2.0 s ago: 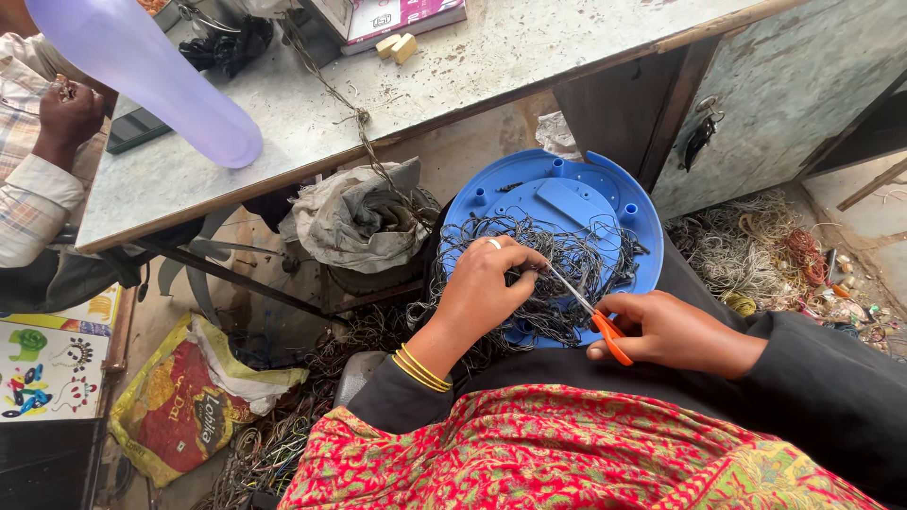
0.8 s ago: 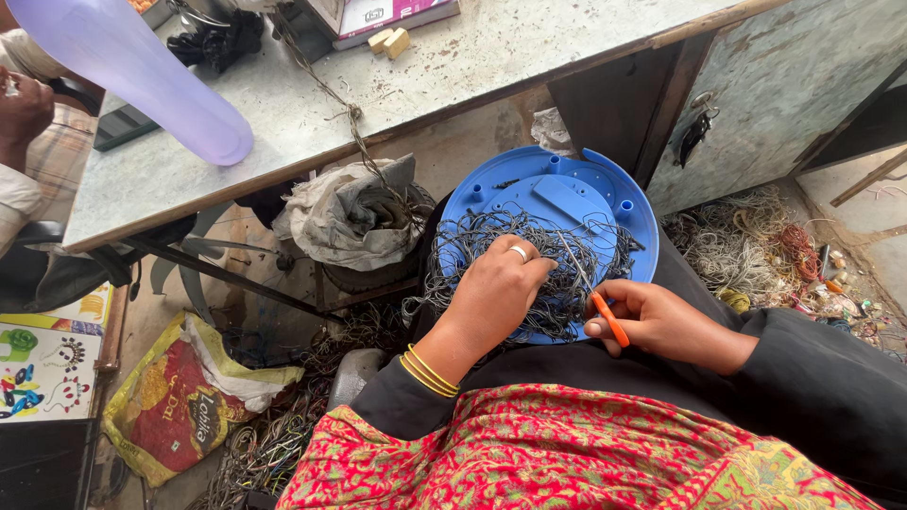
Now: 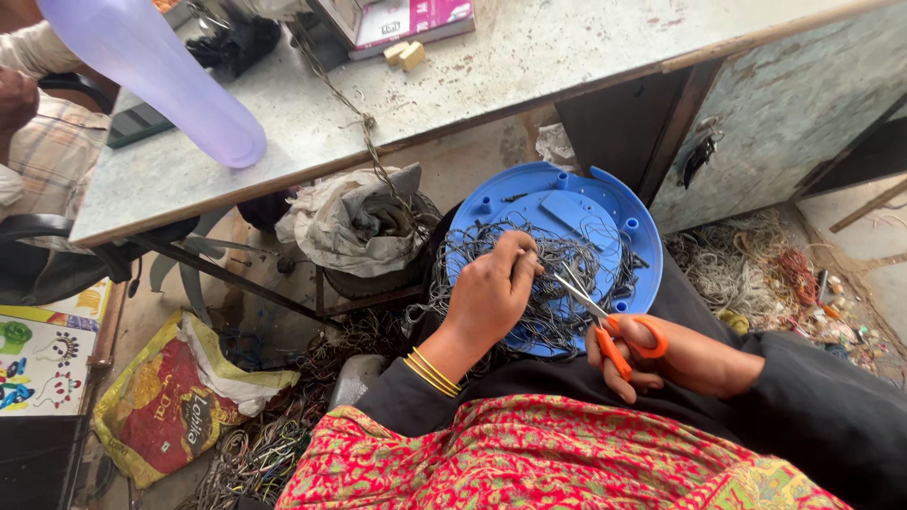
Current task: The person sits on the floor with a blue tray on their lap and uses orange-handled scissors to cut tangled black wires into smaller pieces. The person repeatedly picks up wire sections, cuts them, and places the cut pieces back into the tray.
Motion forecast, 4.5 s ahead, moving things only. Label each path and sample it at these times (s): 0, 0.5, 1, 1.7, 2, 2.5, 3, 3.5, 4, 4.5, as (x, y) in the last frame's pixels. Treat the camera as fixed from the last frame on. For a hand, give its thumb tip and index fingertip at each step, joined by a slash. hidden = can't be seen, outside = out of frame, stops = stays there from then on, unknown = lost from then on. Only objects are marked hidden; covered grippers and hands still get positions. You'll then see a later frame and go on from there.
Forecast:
orange-handled scissors: (604, 319) (599, 311) (596, 317) (624, 290) (627, 291) (599, 322) (611, 304) (617, 305) (630, 318) (619, 330)
tangle of black wires: (533, 283) (545, 280) (542, 282) (525, 274) (530, 272) (534, 269) (525, 266) (535, 268) (536, 274) (544, 274)
left hand: (532, 254)/(528, 250) (556, 274)/(554, 273) (525, 243)/(517, 240) (562, 339)/(577, 328) (537, 329)/(555, 299) (514, 240)/(498, 208) (550, 309)/(558, 306) (529, 288)/(542, 276) (534, 275)/(536, 264) (543, 263)/(547, 248)
right hand: (626, 315)/(600, 363) (617, 292)/(583, 351) (608, 314)/(592, 353) (654, 290)/(610, 325) (655, 290)/(612, 324) (609, 324)/(595, 358) (627, 301)/(600, 337) (635, 303)/(607, 341) (667, 320)/(626, 363) (666, 330)/(603, 382)

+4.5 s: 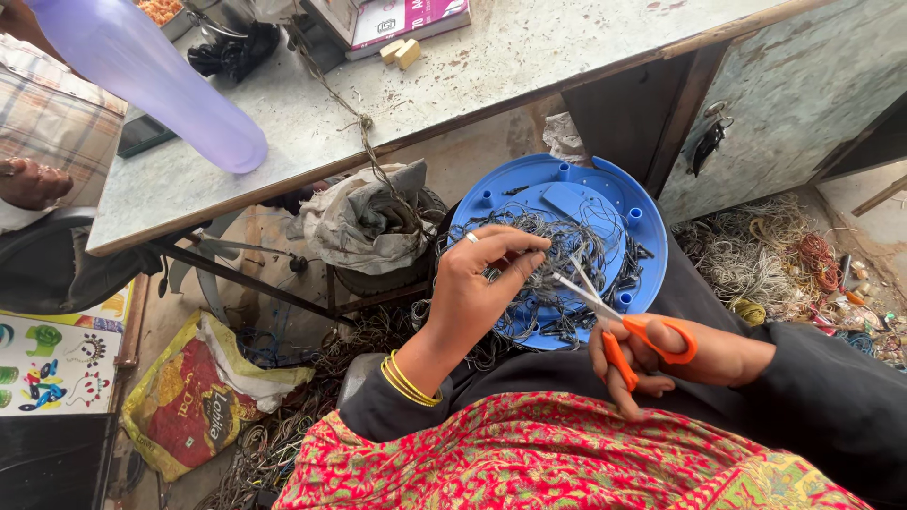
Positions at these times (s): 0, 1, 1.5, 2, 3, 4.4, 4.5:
orange-handled scissors: (619, 323) (611, 315) (624, 308) (642, 269) (644, 314) (660, 258) (654, 261)
tangle of black wires: (541, 269) (535, 268) (523, 282) (537, 280) (527, 254) stops
left hand: (540, 258)/(544, 243) (564, 286)/(566, 275) (458, 209)/(452, 193) (511, 336)/(491, 234) (473, 227)/(454, 197) (484, 336)/(470, 258) (489, 349)/(476, 259)
right hand: (666, 323)/(606, 376) (646, 322)/(604, 356) (645, 299)/(607, 355) (667, 265)/(619, 307) (642, 360)/(668, 334) (653, 295)/(661, 236) (650, 298)/(653, 238)

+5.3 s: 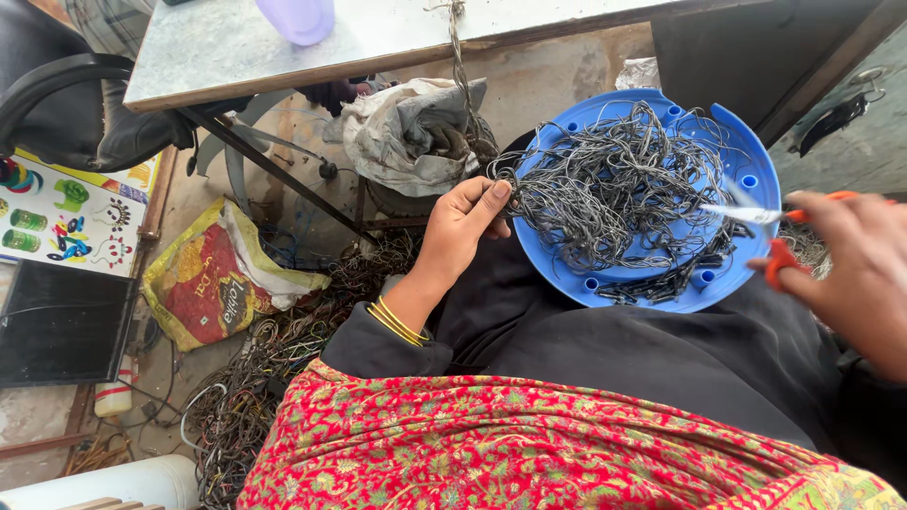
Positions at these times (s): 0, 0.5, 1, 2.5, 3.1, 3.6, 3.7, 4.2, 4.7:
orange-handled scissors: (777, 225) (847, 213) (790, 225) (703, 267) (704, 265) (706, 268) (707, 269) (738, 251) (633, 300)
tangle of black wires: (612, 187) (608, 187) (609, 189) (597, 193) (603, 193) (617, 191) (614, 192) (604, 202) (620, 206)
left hand: (500, 187)/(508, 207) (476, 177)/(492, 168) (456, 169)/(489, 172) (495, 233)/(465, 179) (482, 214)/(491, 184) (525, 226)/(512, 179) (524, 227)/(522, 193) (496, 189)/(504, 187) (589, 271)/(540, 185)
right hand: (763, 261)/(802, 201) (856, 246)/(887, 185) (769, 263)/(808, 208) (714, 299)/(717, 255) (712, 298)/(720, 257) (712, 298)/(720, 258) (712, 297)/(721, 257) (738, 288)/(753, 243) (631, 311)/(643, 282)

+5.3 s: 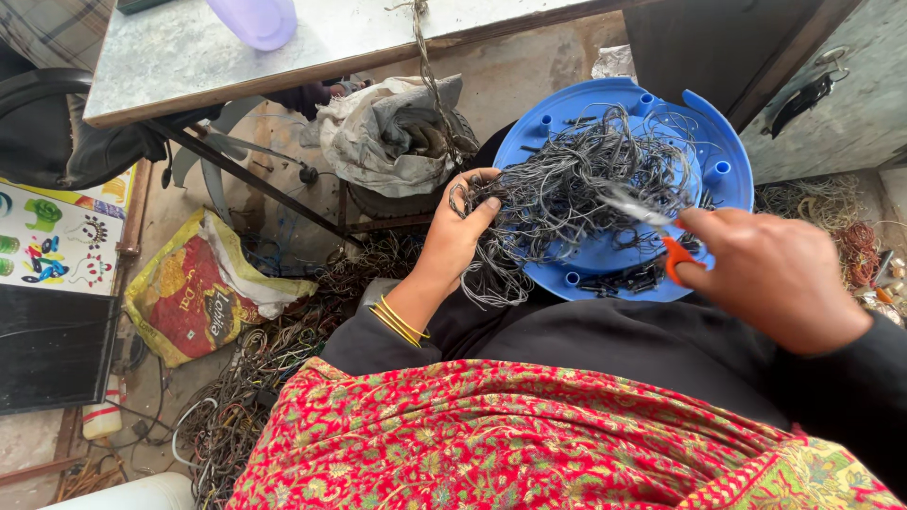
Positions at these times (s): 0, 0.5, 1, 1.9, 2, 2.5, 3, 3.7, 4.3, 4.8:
orange-handled scissors: (667, 231) (700, 210) (694, 233) (684, 240) (684, 239) (685, 238) (636, 289) (633, 282) (639, 286) (651, 279)
tangle of black wires: (570, 195) (582, 196) (576, 203) (589, 202) (583, 203) (561, 193) (572, 200) (575, 202) (591, 209) (582, 215)
left hand: (495, 203)/(496, 178) (491, 191)/(500, 203) (489, 190)/(495, 212) (520, 248)/(519, 216) (510, 235)/(512, 220) (492, 219)/(500, 204) (502, 225)/(511, 211) (508, 227)/(520, 215) (577, 286)/(567, 207) (558, 252)/(558, 212)
right hand: (671, 267)/(688, 231) (702, 247)/(721, 209) (700, 268)/(708, 223) (682, 269)/(700, 232) (682, 269)/(699, 233) (685, 267)/(701, 231) (636, 336)/(637, 277) (637, 327)/(631, 293) (642, 330)/(639, 271) (642, 329)/(646, 274)

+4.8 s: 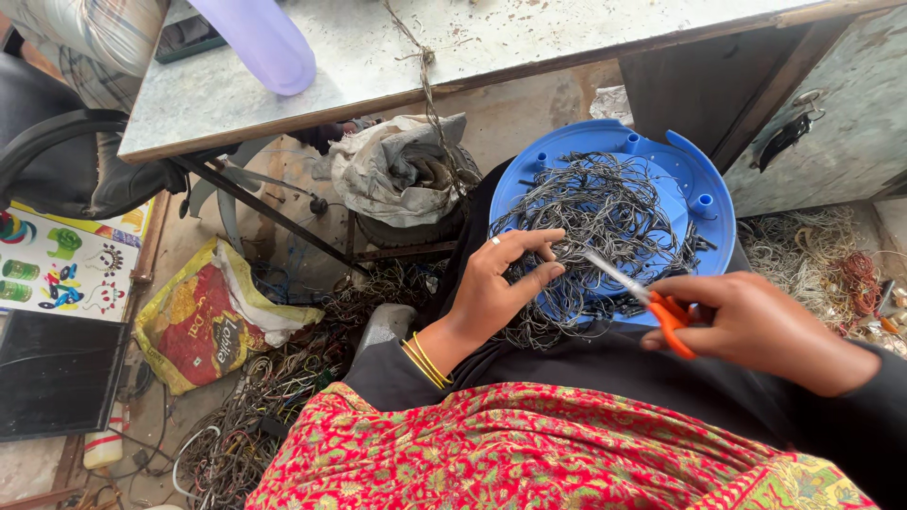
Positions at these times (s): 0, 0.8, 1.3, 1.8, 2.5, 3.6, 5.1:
orange-handled scissors: (648, 299) (623, 314) (616, 303) (619, 295) (606, 309) (684, 247) (653, 260)
tangle of black wires: (581, 238) (586, 239) (585, 240) (572, 244) (574, 244) (585, 246) (580, 265)
left hand: (559, 272)/(559, 235) (560, 273)/(556, 234) (577, 281)/(572, 252) (561, 264)/(567, 260) (582, 289)/(587, 286) (558, 287)/(546, 244) (576, 302)/(540, 225)
right hand: (640, 347)/(644, 294) (618, 371)/(616, 324) (618, 354)/(613, 322) (618, 338)/(612, 320) (604, 358)/(603, 332) (660, 281)/(655, 253) (629, 300)/(620, 239)

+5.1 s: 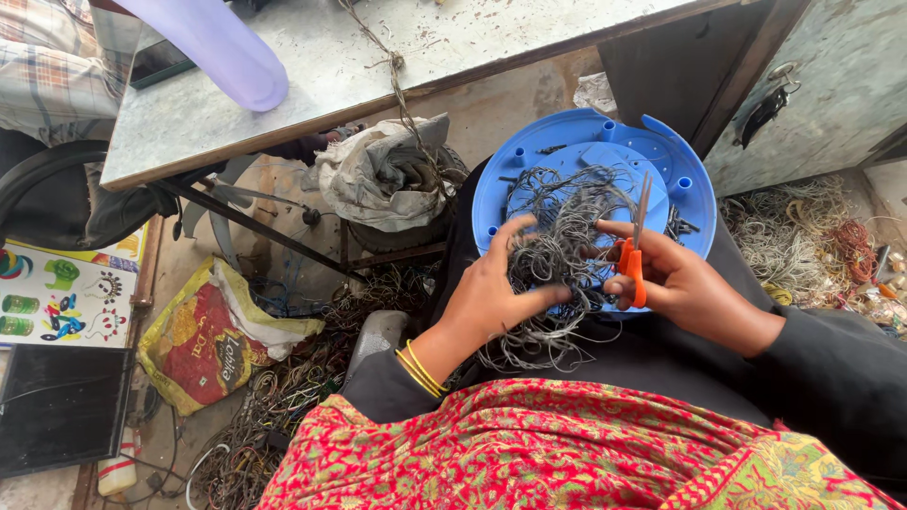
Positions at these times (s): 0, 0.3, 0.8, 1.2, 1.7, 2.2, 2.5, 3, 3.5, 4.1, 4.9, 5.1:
orange-handled scissors: (633, 248) (688, 225) (655, 249) (709, 213) (694, 230) (706, 223) (718, 220) (698, 249) (720, 224) (690, 266) (647, 295) (647, 296)
tangle of black wires: (561, 258) (538, 248) (567, 256) (580, 247) (574, 274) (577, 272) (582, 265) (569, 279) (572, 269) (566, 285) (560, 286) (559, 289)
left hand: (558, 295)/(519, 220) (495, 230)/(499, 220) (537, 265)/(550, 252) (510, 249)/(512, 230) (524, 278)/(534, 224) (488, 237)/(500, 229) (454, 229)/(468, 217) (519, 255)/(525, 240) (468, 222)/(480, 210) (510, 260)/(510, 218) (540, 287)/(527, 233) (543, 276)/(543, 242)
right hand: (612, 290)/(600, 229) (650, 267)/(640, 207) (623, 281)/(623, 223) (661, 249)/(671, 212) (643, 276)/(645, 220) (652, 257)/(658, 223) (666, 252)/(672, 217) (645, 284)/(646, 251) (661, 258)/(670, 227) (641, 289)/(643, 259) (616, 320)/(617, 285) (613, 323)/(613, 275)

